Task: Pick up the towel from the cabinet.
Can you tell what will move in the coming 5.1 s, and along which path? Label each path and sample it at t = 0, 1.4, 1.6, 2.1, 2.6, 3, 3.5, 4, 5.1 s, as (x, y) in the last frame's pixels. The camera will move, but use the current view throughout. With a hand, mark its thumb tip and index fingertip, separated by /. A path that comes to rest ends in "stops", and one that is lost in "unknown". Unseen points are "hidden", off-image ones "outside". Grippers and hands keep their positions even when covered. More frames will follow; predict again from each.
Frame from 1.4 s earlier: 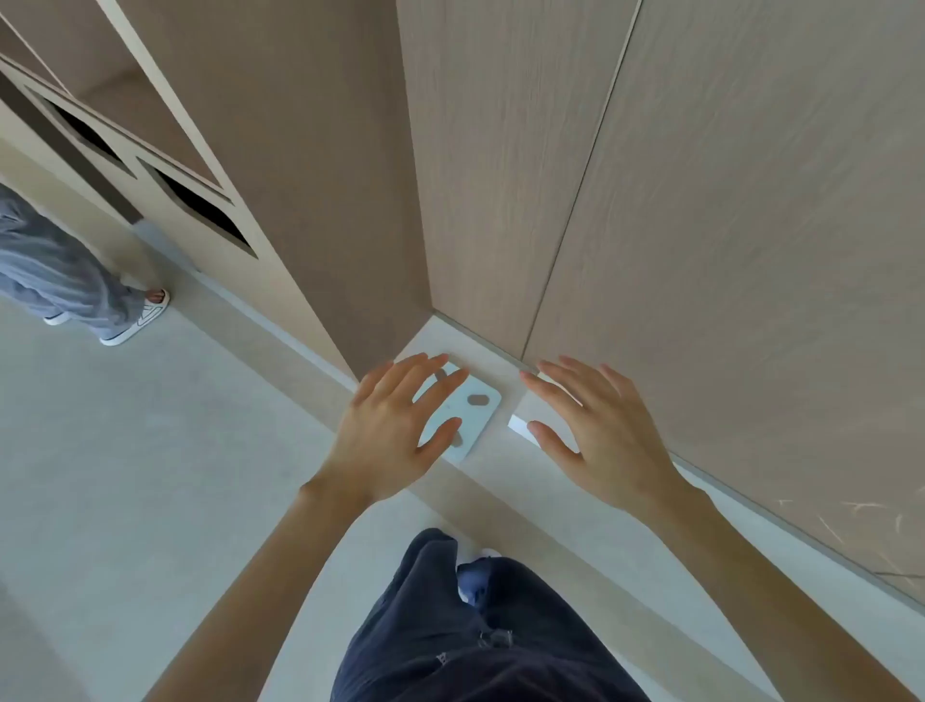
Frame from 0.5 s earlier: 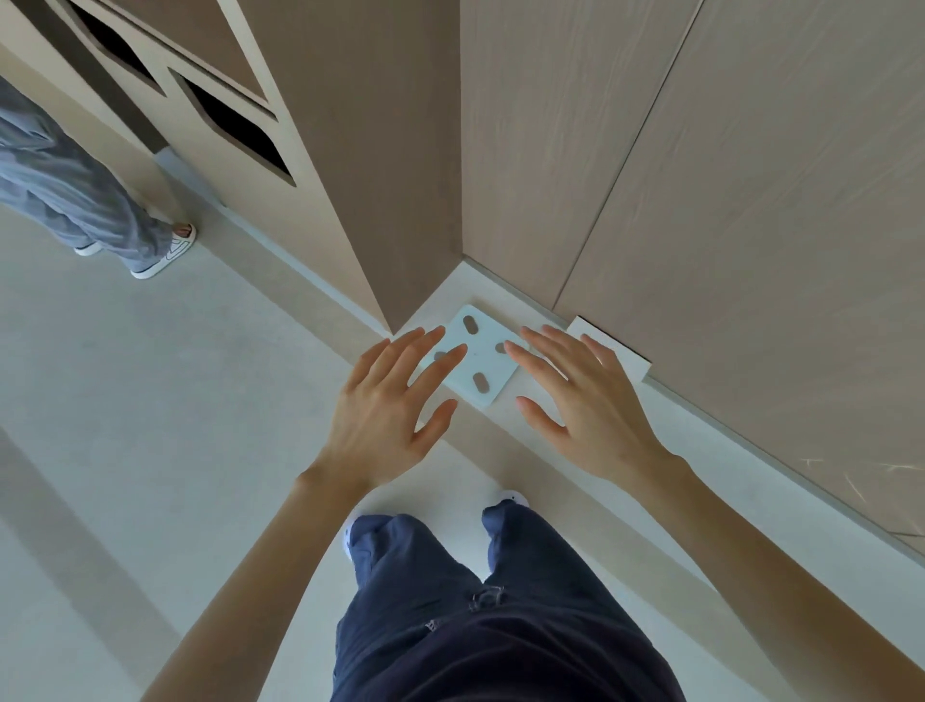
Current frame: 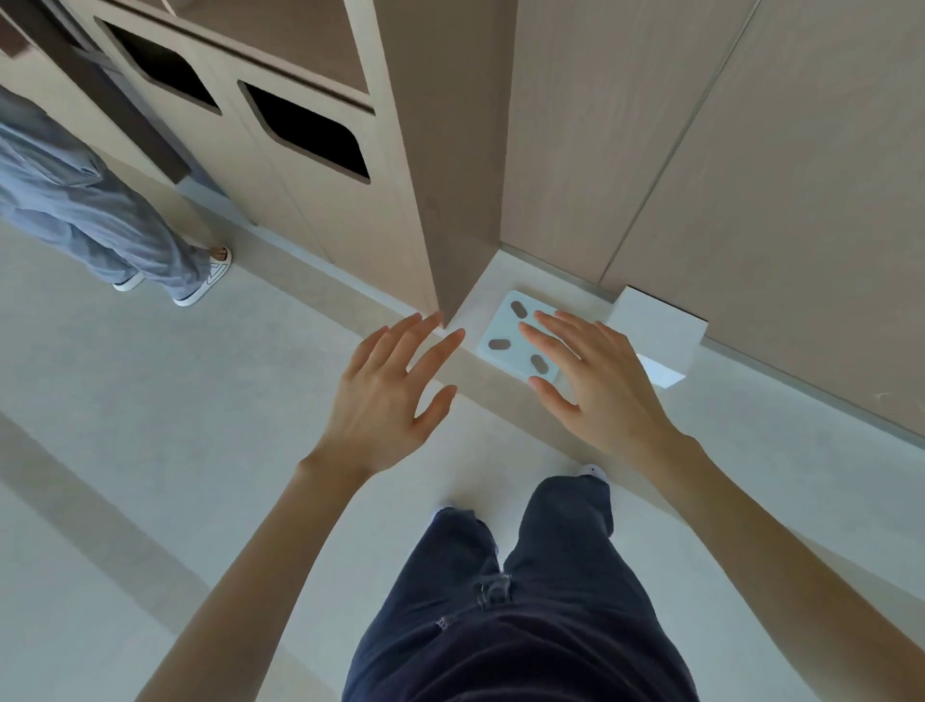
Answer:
brown folded towel: hidden outside outside outside outside outside outside outside (322, 43)
left hand: (452, 381)/(453, 336) (191, 242)/(212, 210) (194, 226)/(217, 200) (160, 150)/(197, 133) (137, 72)/(175, 57) (197, 55)/(226, 33) (287, 58)/(310, 42) (277, 39)/(304, 38) (271, 41)/(297, 34)
right hand: (532, 378)/(528, 328) (274, 252)/(272, 210) (263, 224)/(269, 187) (230, 186)/(243, 152) (200, 128)/(217, 93) (243, 82)/(256, 45) (338, 43)/(360, 16) (357, 31)/(385, 19) (299, 51)/(331, 44)

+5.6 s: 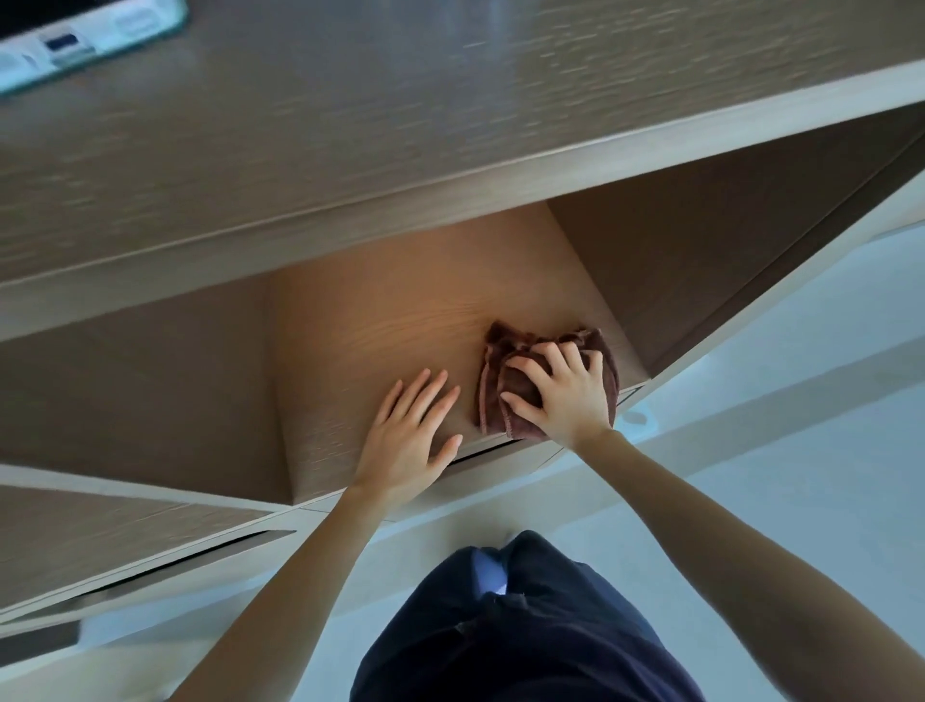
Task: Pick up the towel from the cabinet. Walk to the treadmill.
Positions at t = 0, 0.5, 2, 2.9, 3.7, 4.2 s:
brown folded towel: (546, 382) (631, 471) outside hidden hidden hidden
left hand: (454, 433)/(452, 389) (516, 455)/(526, 422) outside outside unknown
right hand: (505, 390)/(518, 367) (598, 453)/(619, 433) outside unknown

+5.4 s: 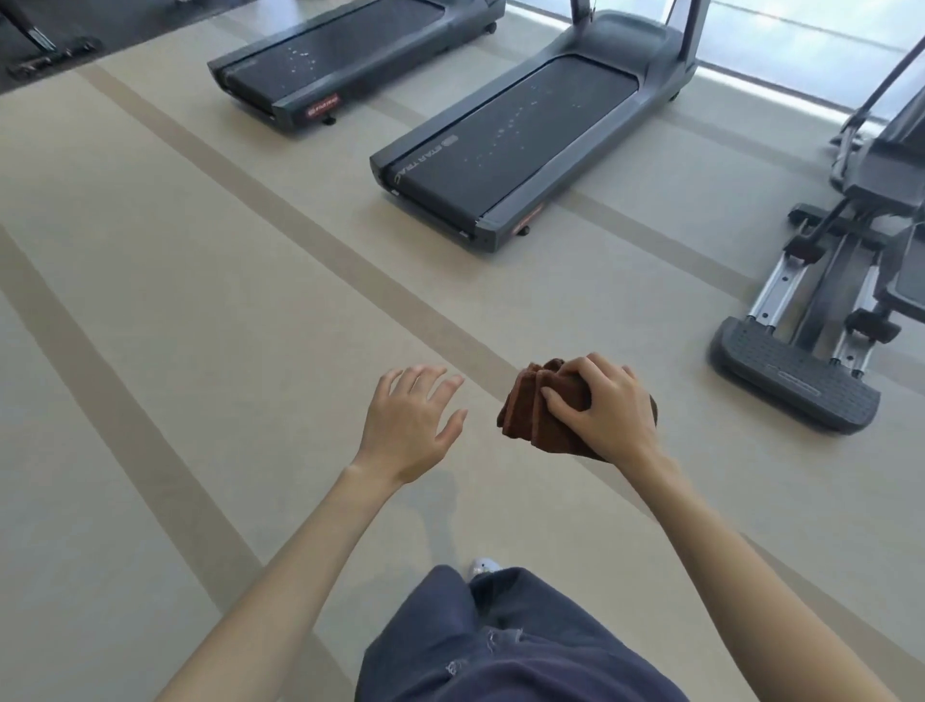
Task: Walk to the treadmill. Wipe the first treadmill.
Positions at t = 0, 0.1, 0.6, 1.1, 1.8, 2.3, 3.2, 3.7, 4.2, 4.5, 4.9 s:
brown folded towel: (574, 411) (572, 385) (554, 256) (539, 163) (577, 70) (543, 59) (500, 61) (482, 176) (466, 184) stops
left hand: (457, 408)/(451, 385) (463, 386)/(457, 365) (454, 245)/(453, 241) (463, 157)/(464, 158) (512, 73)/(505, 79) (487, 62)/(479, 70) (462, 91)/(453, 93) (461, 193)/(451, 194) (460, 205)/(446, 200) stops
right hand: (548, 390)/(566, 384) (549, 365)/(567, 359) (538, 242)/(549, 239) (525, 146)/(536, 156) (563, 58)/(567, 68) (530, 54)/(533, 56) (488, 59)/(490, 63) (473, 174)/(476, 176) (456, 186)/(456, 181) (468, 194)/(465, 187) (471, 193)/(462, 188)

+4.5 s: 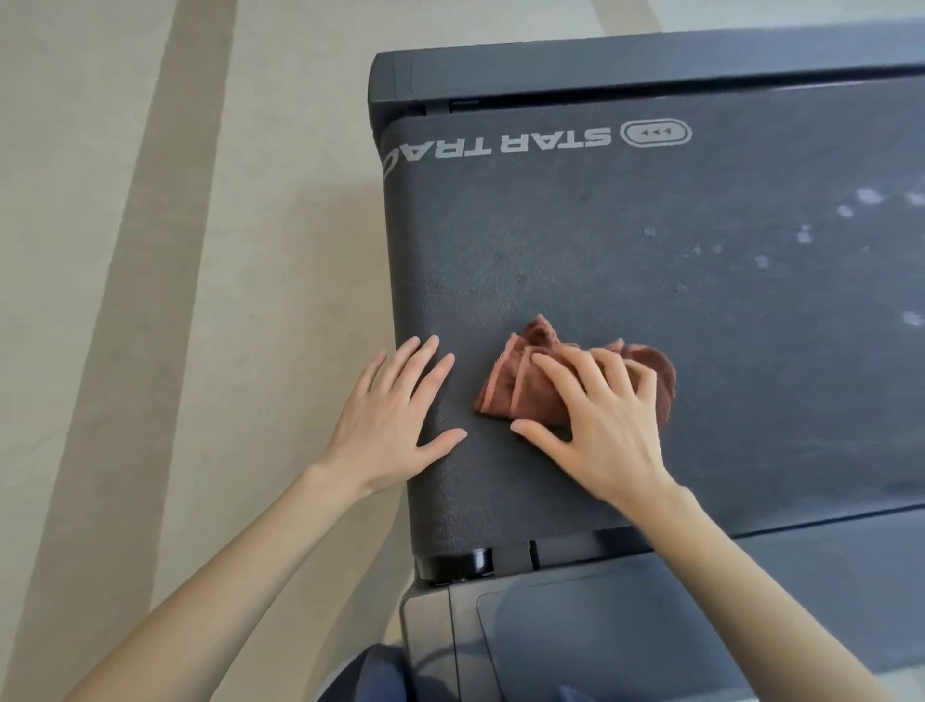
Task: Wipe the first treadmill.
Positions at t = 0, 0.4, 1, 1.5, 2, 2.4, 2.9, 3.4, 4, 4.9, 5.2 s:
brown folded towel: (574, 379) (572, 370) (567, 399) (576, 394) (575, 407) (535, 489) (477, 454) (511, 381) (603, 394) (666, 412) (677, 412)
left hand: (461, 425)/(442, 356) (460, 427)/(443, 359) (435, 406)/(447, 354) (440, 371)/(470, 348) (440, 370)/(473, 347) (444, 511)/(403, 411) (428, 526)/(397, 423) (440, 432)/(425, 353) (519, 383)/(528, 325) (563, 407)/(570, 359) (564, 409)/(572, 357)
right hand: (518, 415)/(543, 359) (539, 414)/(519, 364) (519, 421)/(528, 375) (543, 403)/(531, 366) (522, 411)/(527, 372) (481, 511)/(483, 451) (446, 466)/(427, 419) (468, 374)/(475, 344) (548, 389)/(583, 336) (602, 414)/(632, 356) (622, 388)/(654, 365)

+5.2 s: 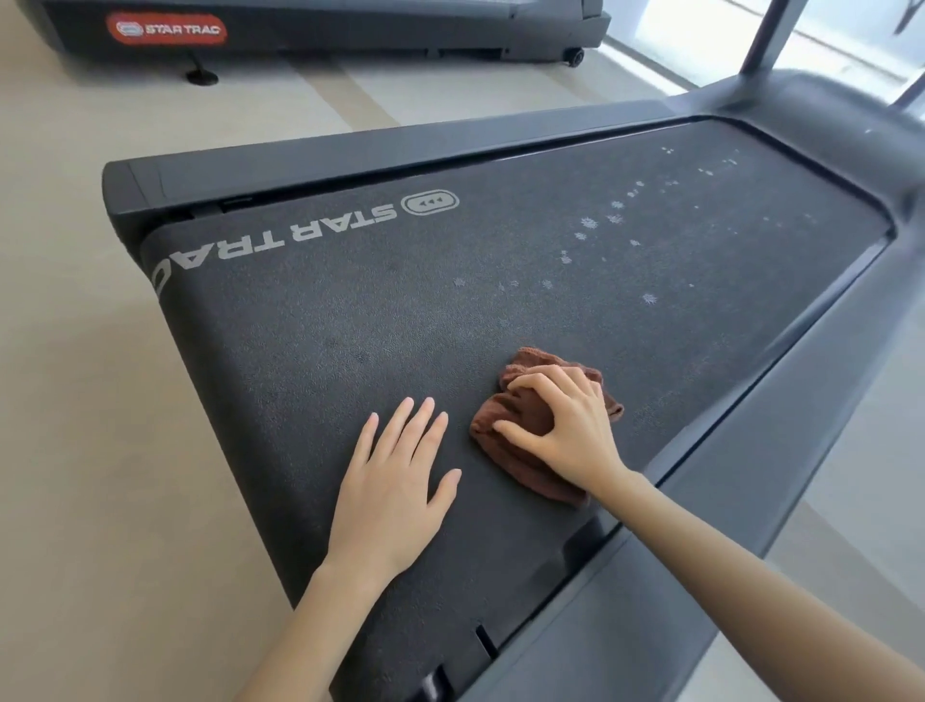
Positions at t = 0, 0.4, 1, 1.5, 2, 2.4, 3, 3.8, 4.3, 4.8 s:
brown folded towel: (545, 426) (543, 482) (554, 379) (581, 349) (681, 300) (595, 408) (571, 392) (684, 326) (744, 331) (739, 338)
left hand: (452, 467)/(438, 413) (456, 466)/(441, 408) (460, 460)/(443, 410) (507, 425)/(472, 382) (515, 431)/(475, 386) (516, 431)/(474, 387) (506, 428)/(458, 383) (523, 417)/(493, 379) (633, 370)/(614, 333) (636, 372)/(606, 350)
right hand: (494, 424)/(510, 392) (489, 487)/(497, 430) (503, 391)/(498, 347) (536, 363)/(525, 316) (651, 297)/(638, 276) (578, 437)/(547, 398) (551, 419)/(525, 390) (646, 314)/(646, 295) (714, 310)/(720, 296) (712, 317)/(714, 301)

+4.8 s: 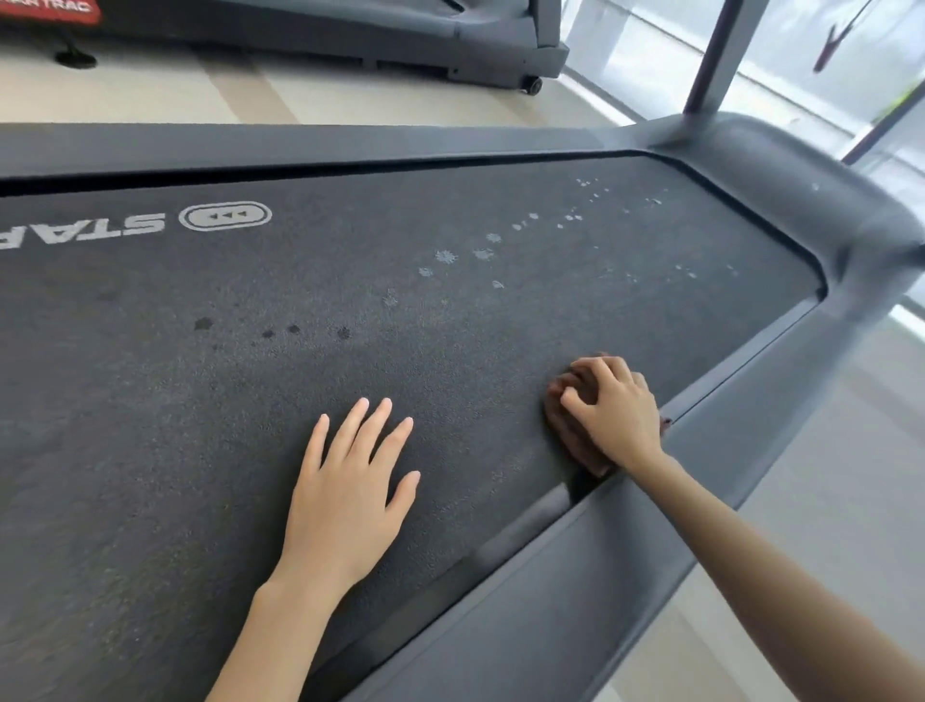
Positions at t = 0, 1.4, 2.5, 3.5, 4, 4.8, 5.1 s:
brown folded towel: (597, 417) (573, 342) (583, 299) (608, 388) (664, 363) (704, 325) (726, 287)
left hand: (412, 470)/(401, 429) (498, 377)/(473, 346) (486, 380)/(451, 331) (529, 368)/(521, 334) (587, 359)/(567, 337) (638, 318)/(615, 295) (641, 315)/(618, 292)
right hand: (565, 387)/(573, 366) (540, 338)/(540, 321) (551, 287)/(557, 267) (580, 403)/(566, 364) (631, 363)/(625, 337) (685, 330)/(668, 309) (701, 266)/(705, 262)

